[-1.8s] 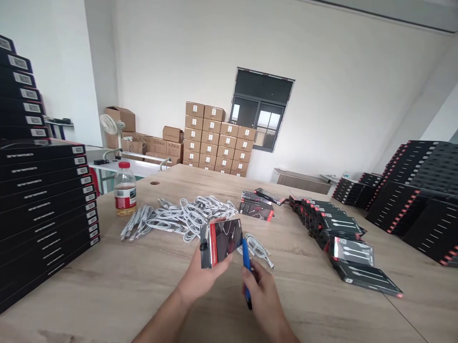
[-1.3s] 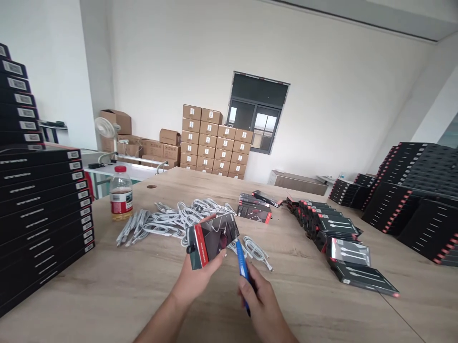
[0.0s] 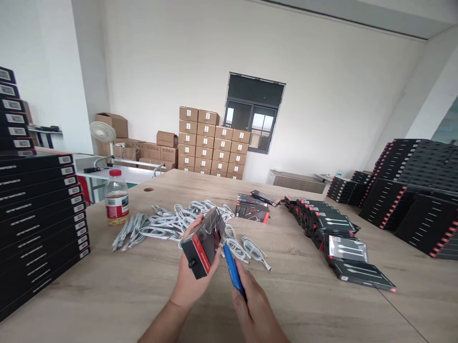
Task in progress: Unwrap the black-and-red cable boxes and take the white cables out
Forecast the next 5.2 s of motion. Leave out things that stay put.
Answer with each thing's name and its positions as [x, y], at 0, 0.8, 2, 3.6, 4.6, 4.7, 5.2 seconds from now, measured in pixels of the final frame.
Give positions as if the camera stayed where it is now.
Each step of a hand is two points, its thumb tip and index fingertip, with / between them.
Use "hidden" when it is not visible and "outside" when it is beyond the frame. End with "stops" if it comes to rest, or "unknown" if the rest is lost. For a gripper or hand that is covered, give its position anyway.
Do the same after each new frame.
black-and-red cable box: [204, 242] [202, 243] [206, 244] [199, 237] [223, 260] [232, 254] [237, 248]
blue utility knife: [233, 270] [232, 272] [242, 267] [269, 244] [310, 270] stops
left hand: [222, 249]/[205, 220] [217, 246]/[202, 218] [221, 248]/[208, 221] [214, 242]/[204, 219] [215, 236]/[233, 247] [226, 243]/[235, 252] [233, 267]/[239, 252]
right hand: [235, 290]/[235, 260] [233, 295]/[234, 261] [240, 288]/[243, 255] [264, 250]/[266, 239] [238, 282]/[235, 293] [242, 275]/[238, 285] [245, 272]/[242, 285]

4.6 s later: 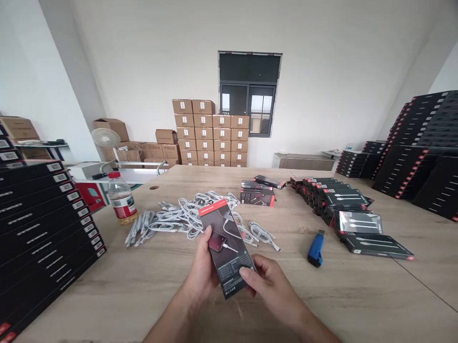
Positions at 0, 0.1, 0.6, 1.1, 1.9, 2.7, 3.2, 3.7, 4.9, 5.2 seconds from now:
black-and-red cable box: [226, 248] [234, 241] [239, 234] [241, 248] [249, 255] [220, 234] [205, 229] [204, 229] [214, 234] [216, 236]
blue utility knife: [316, 249] [316, 249] [316, 249] [316, 249] [316, 249] [292, 235] [281, 228] [248, 254] [289, 225] [304, 241]
left hand: [215, 225]/[236, 234] [226, 231]/[237, 238] [236, 253]/[242, 238] [237, 242]/[246, 245] [248, 243]/[253, 249] [228, 239]/[231, 227] [221, 234]/[211, 218] [225, 239]/[219, 225] unknown
right hand: [241, 267]/[241, 277] [245, 260]/[244, 269] [248, 257]/[248, 269] [251, 256]/[265, 266] [270, 254]/[267, 262] [299, 237]/[304, 233] [283, 240]/[280, 227] [253, 264]/[244, 242] [289, 231]/[287, 220] [310, 247]/[306, 238]

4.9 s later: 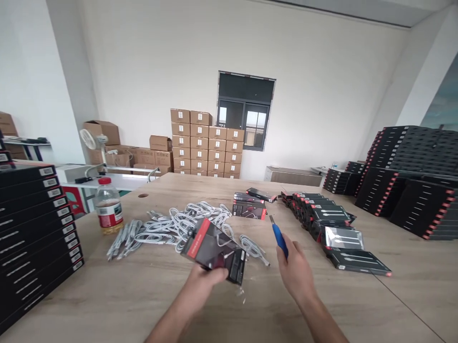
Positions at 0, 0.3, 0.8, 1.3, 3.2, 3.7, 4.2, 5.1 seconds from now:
black-and-red cable box: [206, 246] [209, 248] [208, 246] [225, 263] [240, 321] [244, 311] [248, 304] [219, 251]
blue utility knife: [280, 238] [294, 255] [306, 261] stops
right hand: [280, 244]/[278, 233] [300, 261]/[296, 252] [268, 291]/[264, 291] [255, 265]/[256, 277] unknown

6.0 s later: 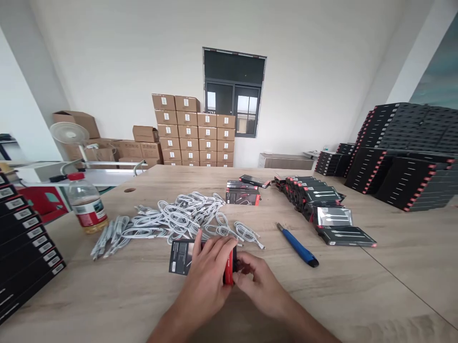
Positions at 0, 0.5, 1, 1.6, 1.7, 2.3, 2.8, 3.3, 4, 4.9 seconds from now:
black-and-red cable box: [203, 260] [205, 262] [206, 262] [202, 265] [206, 267] [193, 270] [197, 271] [196, 267] [188, 269] [178, 282]
left hand: [222, 273]/[241, 246] [227, 278]/[250, 250] [224, 273]/[247, 249] [225, 281]/[248, 254] [225, 285]/[248, 255] [219, 267]/[232, 245] [225, 266]/[234, 243] [223, 266]/[236, 244] [217, 261]/[230, 240] [212, 277]/[223, 248]
right hand: [234, 276]/[223, 267] [239, 280]/[225, 261] [239, 269]/[229, 261] [241, 272]/[235, 269] [243, 271]/[235, 267] [245, 260]/[233, 258] [241, 253]/[235, 255] [243, 254]/[236, 258] [235, 263]/[228, 253] [252, 250]/[249, 244]

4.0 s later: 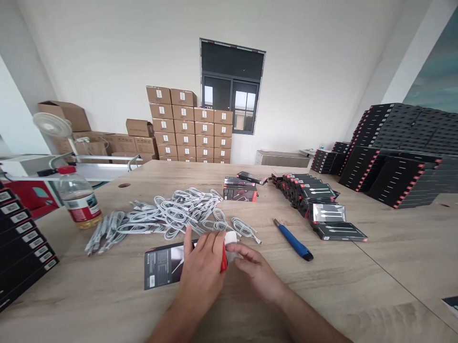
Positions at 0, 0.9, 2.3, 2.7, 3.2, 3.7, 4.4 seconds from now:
black-and-red cable box: [186, 263] [176, 276] [200, 255] [218, 249] [237, 260] [237, 265] [237, 284]
coiled white cable: hidden [233, 255] [260, 224] stops
left hand: [215, 255]/[228, 234] [210, 271]/[221, 243] [225, 249]/[213, 218] [206, 243]/[204, 227] [219, 250]/[225, 240] [220, 259]/[229, 254] [222, 263]/[236, 259]
right hand: [233, 257]/[226, 248] [250, 244]/[247, 239] [241, 254]/[243, 223] [237, 266]/[245, 232] [251, 253]/[249, 232] [257, 253]/[260, 241] [256, 258]/[249, 256]

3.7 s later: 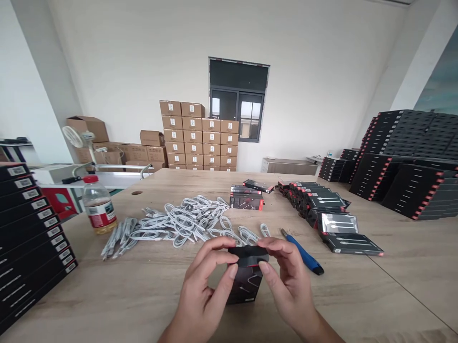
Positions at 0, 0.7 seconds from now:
black-and-red cable box: [245, 274] [245, 293]
right hand: [264, 262]/[268, 250] [264, 267]/[257, 265]

